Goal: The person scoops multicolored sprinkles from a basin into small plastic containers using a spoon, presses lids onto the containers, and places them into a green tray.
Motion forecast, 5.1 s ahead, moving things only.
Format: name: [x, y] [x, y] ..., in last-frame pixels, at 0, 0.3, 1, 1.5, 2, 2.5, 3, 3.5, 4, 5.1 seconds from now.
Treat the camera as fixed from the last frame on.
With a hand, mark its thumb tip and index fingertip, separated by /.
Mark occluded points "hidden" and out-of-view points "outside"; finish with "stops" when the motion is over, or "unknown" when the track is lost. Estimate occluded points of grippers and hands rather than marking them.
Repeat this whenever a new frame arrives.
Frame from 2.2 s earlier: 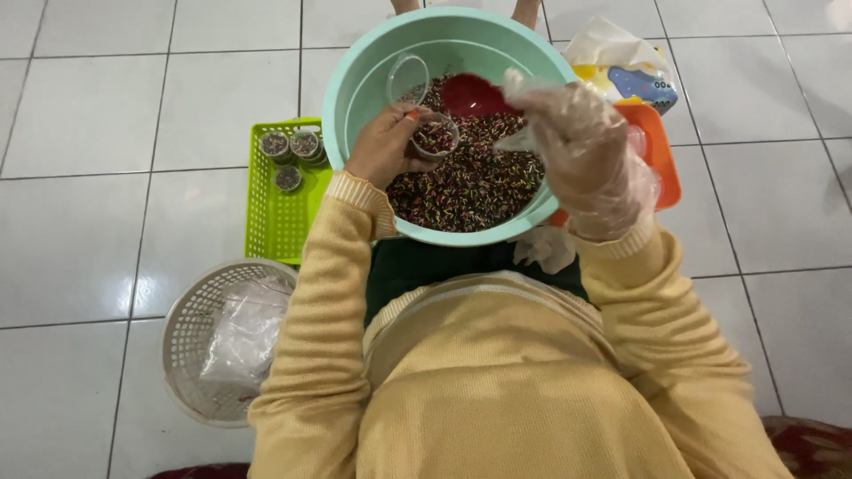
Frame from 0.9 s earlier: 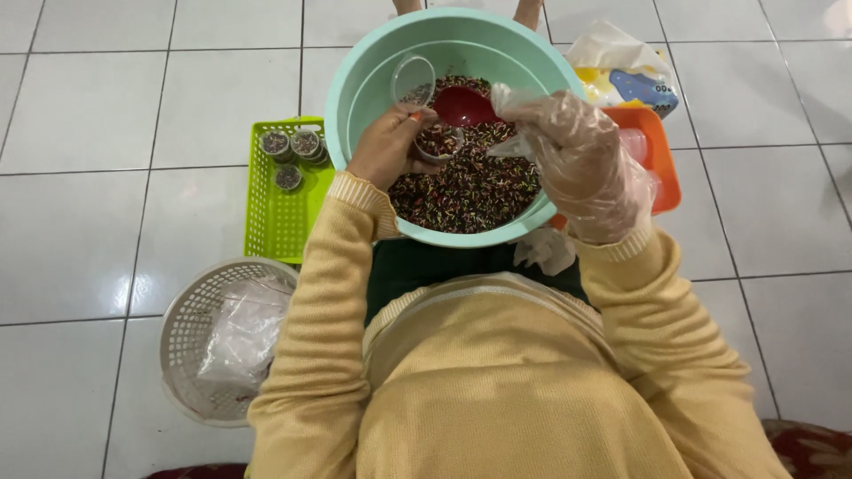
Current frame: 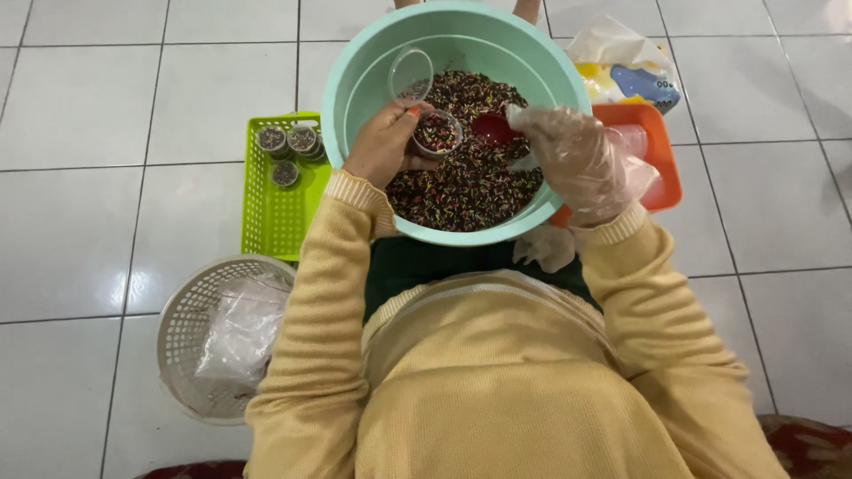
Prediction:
red plastic spoon: [498, 126] [505, 116] [497, 109] [505, 124] [478, 100] [500, 127] [498, 102] [499, 115] [503, 109] [511, 159]
small clear lidded container: [437, 133] [437, 133] [439, 134] [435, 133] [437, 133] [437, 132] [437, 133] [439, 134] [433, 126] [459, 144]
left hand: [412, 112]/[429, 111] [413, 108]/[428, 109] [414, 110]/[430, 109] [411, 111]/[426, 109] [418, 111]/[432, 111] [415, 109]/[432, 113] [418, 108]/[431, 112] [414, 111]/[429, 110] [407, 107]/[422, 106] [431, 118]/[449, 104]
right hand: [513, 122]/[507, 130] [548, 112]/[534, 108] [537, 105]/[521, 108] [528, 115]/[526, 116] [531, 108]/[514, 101] [529, 121]/[509, 122] [549, 96]/[532, 97] [530, 107]/[516, 116] [546, 102]/[533, 96] [531, 141]/[530, 122]

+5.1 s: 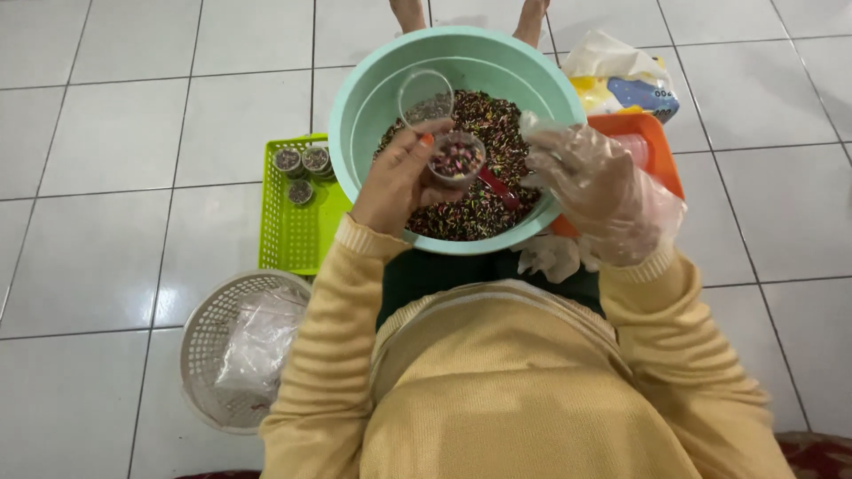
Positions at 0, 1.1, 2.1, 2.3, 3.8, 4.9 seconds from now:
small clear lidded container: [455, 158] [516, 255] [510, 267] [510, 272] [529, 301] [537, 307]
left hand: [427, 135]/[445, 122] [496, 250]/[504, 226] [496, 266]/[490, 246] [495, 270]/[489, 252] [516, 281]/[523, 274] [513, 294]/[528, 277]
right hand: [522, 153]/[521, 135] [558, 251]/[556, 241] [513, 282]/[516, 239] [524, 275]/[524, 233] [542, 327]/[530, 305] [546, 314]/[540, 305]

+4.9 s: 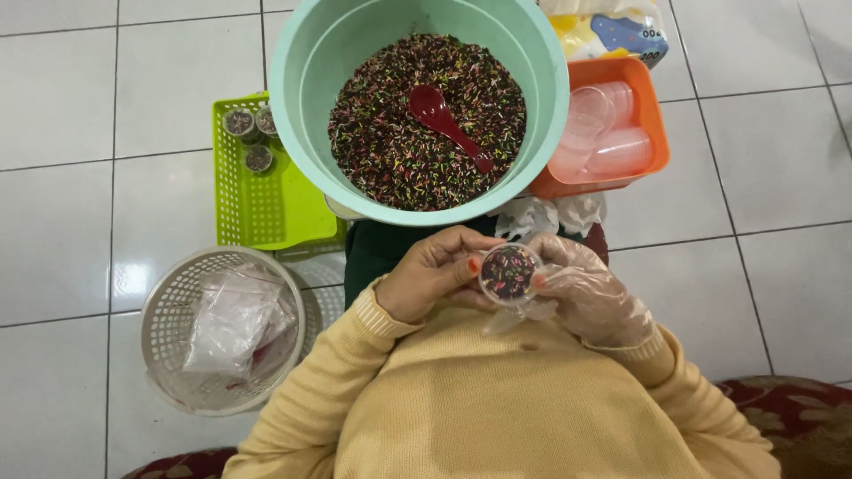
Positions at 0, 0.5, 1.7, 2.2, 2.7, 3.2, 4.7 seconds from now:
small clear lidded container: [510, 274] [506, 271] [495, 280] [499, 297] [501, 318] [498, 274] [240, 153]
left hand: [484, 262]/[500, 242] [483, 259]/[493, 245] [493, 274]/[497, 249] [491, 286]/[485, 266] [495, 307]/[488, 289] [490, 285]/[483, 249] [226, 153]/[213, 157]
right hand: [519, 281]/[512, 272] [527, 282]/[514, 267] [506, 258]/[503, 249] [504, 262]/[492, 242] [503, 298]/[504, 274] [511, 289]/[505, 229] [510, 256]/[502, 240]

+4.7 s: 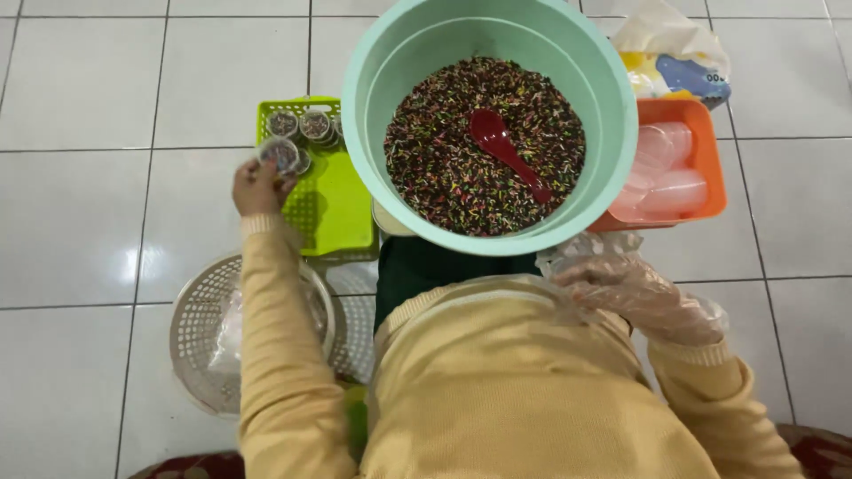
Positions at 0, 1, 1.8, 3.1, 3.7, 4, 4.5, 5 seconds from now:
small clear lidded container: [280, 157] [298, 161] [293, 166] hidden [301, 153] stops
small clear lidded container: hidden hidden hidden hidden hidden hidden [673, 132] [670, 188]
left hand: [267, 157]/[252, 159] [286, 166]/[285, 171] [287, 168]/[281, 173] [377, 161]/[373, 137] [453, 182]/[451, 161] [455, 183]/[454, 160] [484, 193]/[487, 171] [635, 229]/[614, 172]
right hand: [559, 291]/[550, 273] [562, 299]/[550, 283] [562, 306]/[547, 287] [696, 127]/[693, 149] [626, 158]/[632, 151] [632, 165]/[637, 158] [744, 115]/[754, 139] [713, 175]/[713, 210]

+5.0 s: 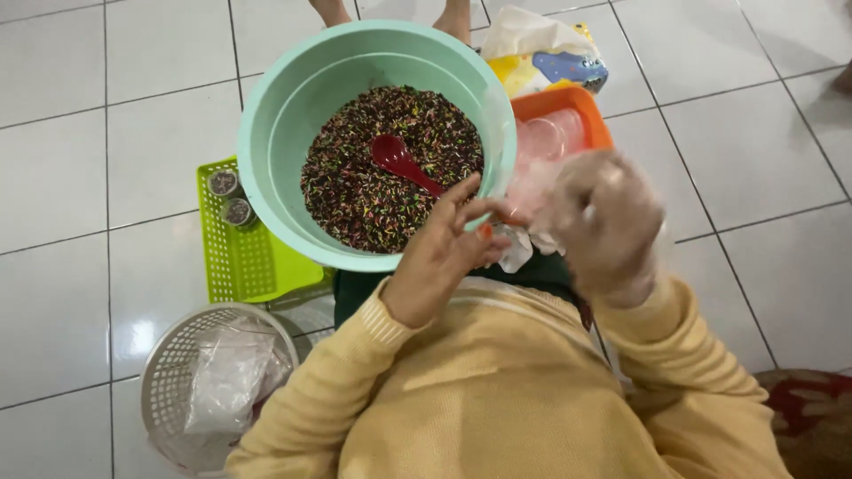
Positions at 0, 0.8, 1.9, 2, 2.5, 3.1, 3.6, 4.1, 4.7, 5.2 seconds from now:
red plastic spoon: [405, 164] [405, 164] [405, 164] [405, 164] [405, 164] [405, 164] [402, 156] [398, 154] [422, 87] [428, 117]
small clear lidded container: [530, 184] [441, 241] [447, 237] [455, 236] [390, 233] [289, 141] [313, 127] [317, 130] [321, 126] [323, 128]
crumpled white tissue: [547, 241] [560, 222] [452, 224] [462, 226] [502, 238] [482, 255] stops
left hand: [494, 230]/[486, 178] [426, 226]/[451, 201] [411, 231]/[452, 205] [421, 234]/[454, 208] [346, 217]/[404, 202] [240, 132]/[274, 105] [279, 108]/[301, 95] [285, 107]/[305, 97] [299, 110]/[309, 98] [300, 109]/[312, 97]
right hand: [561, 166]/[570, 196] [546, 232]/[553, 230] [460, 291]/[469, 247] [455, 294]/[466, 249] [516, 286]/[498, 260] [463, 203]/[486, 205] [409, 178]/[438, 176] [424, 165]/[423, 152] [437, 77]/[452, 68] [471, 129]/[459, 112]

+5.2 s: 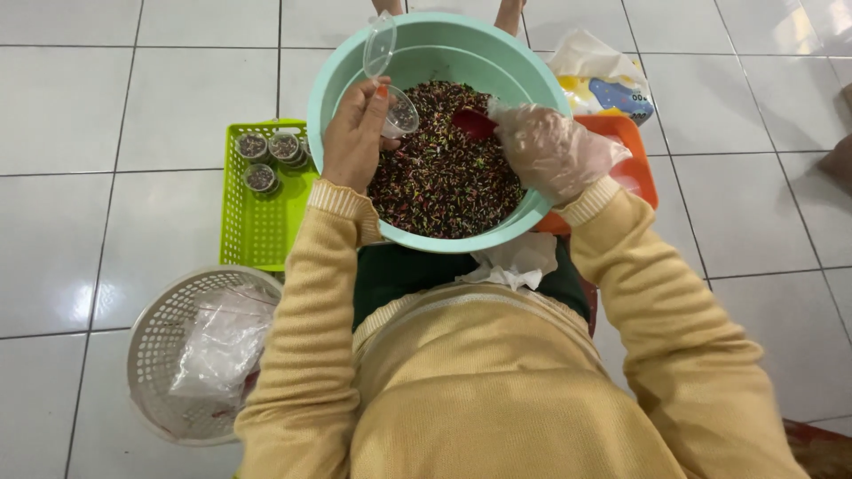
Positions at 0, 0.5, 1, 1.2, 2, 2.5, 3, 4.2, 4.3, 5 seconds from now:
red plastic spoon: [479, 125] [477, 109] [467, 107] [470, 125] [460, 95] [478, 119] [462, 98] [465, 124] [468, 124] [454, 97]
small clear lidded container: [395, 113] [400, 124] [404, 125] [406, 126] [408, 130] stops
left hand: [382, 91]/[389, 82] [391, 101]/[396, 100] [393, 100]/[398, 103] [396, 105]/[397, 108] [395, 110]/[395, 109] [387, 101]/[394, 104] [388, 104]/[396, 108] stops
right hand: [520, 143]/[508, 126] [501, 116]/[494, 122] [513, 109]/[501, 105] [508, 132]/[495, 129] [507, 107]/[497, 104] [499, 116]/[486, 117] [493, 99]/[478, 94] [489, 123]/[477, 111] [488, 127]/[477, 115] [493, 107]/[489, 108]

